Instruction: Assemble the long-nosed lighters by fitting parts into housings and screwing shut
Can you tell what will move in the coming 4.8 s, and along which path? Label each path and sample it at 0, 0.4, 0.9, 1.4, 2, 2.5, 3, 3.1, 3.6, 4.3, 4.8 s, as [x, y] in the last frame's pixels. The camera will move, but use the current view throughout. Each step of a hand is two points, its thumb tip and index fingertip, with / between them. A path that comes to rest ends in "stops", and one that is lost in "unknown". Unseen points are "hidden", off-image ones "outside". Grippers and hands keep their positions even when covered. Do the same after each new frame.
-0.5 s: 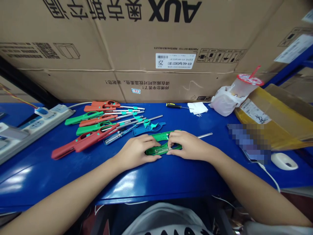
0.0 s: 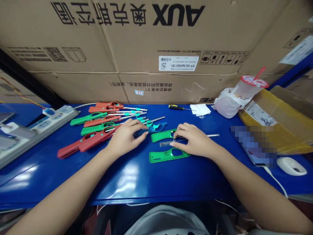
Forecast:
green lighter housing half (cover): [163, 135] [165, 136] [173, 137] [169, 131] [165, 131] stops
lighter gas tank with wired metal nozzle: [188, 139] [187, 139] [192, 142] [188, 139] [181, 141] stops
small teal plastic trigger: hidden hidden [157, 140] [156, 146] [155, 144] [157, 143] [166, 144] [166, 146] [166, 141] [173, 150] [172, 152]
left hand: [147, 133]/[148, 130] [157, 127]/[158, 126] [158, 145]/[161, 143] [152, 136]/[158, 132] [157, 145]/[157, 145] [157, 144]/[157, 143] [165, 148]/[167, 143] [167, 150]/[167, 143] [164, 146]/[166, 140] [170, 163]/[173, 146] [165, 159]/[170, 151]
right hand: [171, 144]/[175, 141] [180, 133]/[179, 136] [193, 137]/[190, 136] [181, 129]/[180, 130] [176, 131]/[175, 130] [173, 131]/[173, 132] [175, 139]/[170, 137] [172, 144]/[169, 144] [171, 143]/[169, 146] [176, 154]/[173, 151] [175, 157]/[172, 152]

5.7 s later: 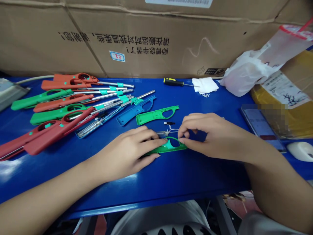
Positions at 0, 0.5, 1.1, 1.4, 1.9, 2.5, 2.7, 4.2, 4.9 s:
lighter gas tank with wired metal nozzle: [179, 130] [179, 130] [179, 130] [179, 130] [179, 130] [179, 130] [179, 130] [170, 134] [176, 133]
left hand: [157, 155]/[168, 144] [158, 155]/[169, 144] [159, 157]/[169, 139] [159, 157]/[168, 137] [159, 155]/[167, 143] [159, 154]/[168, 141] [159, 155]/[167, 141] [160, 140]/[164, 134] [140, 139]/[149, 128]
right hand: [182, 139]/[180, 142] [178, 146]/[177, 151] [170, 148]/[170, 146] [169, 141]/[172, 140] [169, 148]/[175, 148] [167, 148]/[173, 147] [165, 146]/[175, 145] [163, 137]/[162, 136] [187, 131]/[185, 132]

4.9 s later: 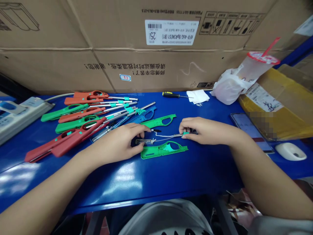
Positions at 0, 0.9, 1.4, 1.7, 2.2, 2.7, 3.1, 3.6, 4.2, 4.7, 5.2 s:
lighter gas tank with wired metal nozzle: [174, 136] [182, 140] [183, 143] [183, 143] [182, 144] [182, 145] [182, 144] [180, 135] [180, 134] [180, 139] [177, 142]
left hand: [143, 143]/[151, 133] [153, 156]/[159, 154] [152, 154]/[157, 153] [154, 153]/[158, 152] [152, 155]/[157, 152] [152, 155]/[157, 152] [152, 155]/[157, 152] [153, 152]/[158, 149] [151, 138]/[157, 132] [151, 139]/[158, 133] [157, 149]/[156, 145]
right hand: [183, 135]/[182, 136] [193, 142]/[190, 139] [208, 144]/[199, 144] [191, 145]/[190, 142] [188, 147]/[189, 148] [187, 145]/[189, 150] [189, 143]/[189, 149] [188, 139]/[186, 140] [187, 138]/[181, 141] [190, 143]/[186, 143] [185, 147]/[186, 147]

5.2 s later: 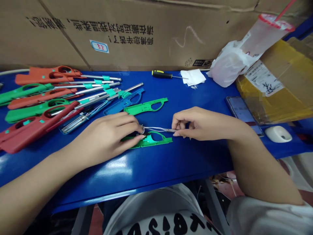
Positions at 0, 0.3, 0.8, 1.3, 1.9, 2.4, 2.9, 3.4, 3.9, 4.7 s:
left hand: [142, 138]/[143, 134] [141, 150]/[138, 135] [140, 146]/[142, 134] [142, 145]/[142, 133] [141, 145]/[141, 134] [141, 145]/[141, 134] [141, 145]/[140, 133] [140, 142]/[141, 133] [141, 146]/[142, 133] [141, 144]/[143, 134]
right hand: [176, 135]/[176, 134] [175, 132]/[175, 133] [175, 132]/[173, 133] [173, 133]/[176, 133] [178, 133]/[171, 134] [180, 132]/[168, 135] [183, 133]/[165, 134] [173, 131]/[169, 133] [179, 132]/[174, 134] [179, 132]/[176, 137]

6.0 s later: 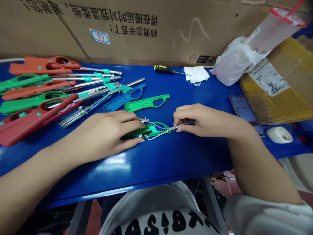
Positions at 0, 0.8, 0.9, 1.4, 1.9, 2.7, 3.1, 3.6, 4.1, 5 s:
lighter gas tank with wired metal nozzle: [173, 128] [172, 129] [171, 129] [172, 129] [173, 128] [174, 129] [174, 129] [174, 129] [174, 129] [165, 130]
left hand: [142, 139]/[145, 128] [143, 139]/[145, 129] [142, 140]/[144, 129] [144, 140]/[145, 129] [144, 139]/[146, 129] [145, 139]/[148, 128] [145, 138]/[142, 130] [145, 137]/[145, 134] [144, 136]/[146, 136] [144, 132]/[146, 130]
right hand: [179, 129]/[181, 131] [174, 125]/[180, 128] [174, 126]/[180, 129] [174, 125]/[181, 129] [176, 127]/[180, 127] [174, 111]/[176, 119] [161, 92]/[167, 99] [159, 131]/[154, 128] [158, 131]/[157, 132] [162, 132]/[159, 129]

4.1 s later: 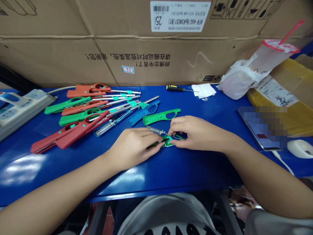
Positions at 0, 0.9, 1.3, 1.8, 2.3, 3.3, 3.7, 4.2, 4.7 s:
lighter gas tank with wired metal nozzle: [180, 138] [179, 139] [180, 140] [181, 140] [184, 142] [182, 143] [185, 142] [184, 143] [173, 141]
small teal plastic trigger: [170, 139] [171, 139] [172, 140] [171, 141] [171, 129] [175, 137] [177, 123] [162, 123] [177, 128]
right hand: [172, 140]/[172, 141] [176, 141]/[173, 138] [177, 139]/[174, 138] [178, 141]/[179, 146] [174, 128]/[176, 132] [180, 140]/[175, 139] [177, 130]/[176, 121] [158, 134]/[160, 129] [160, 142]/[165, 137]

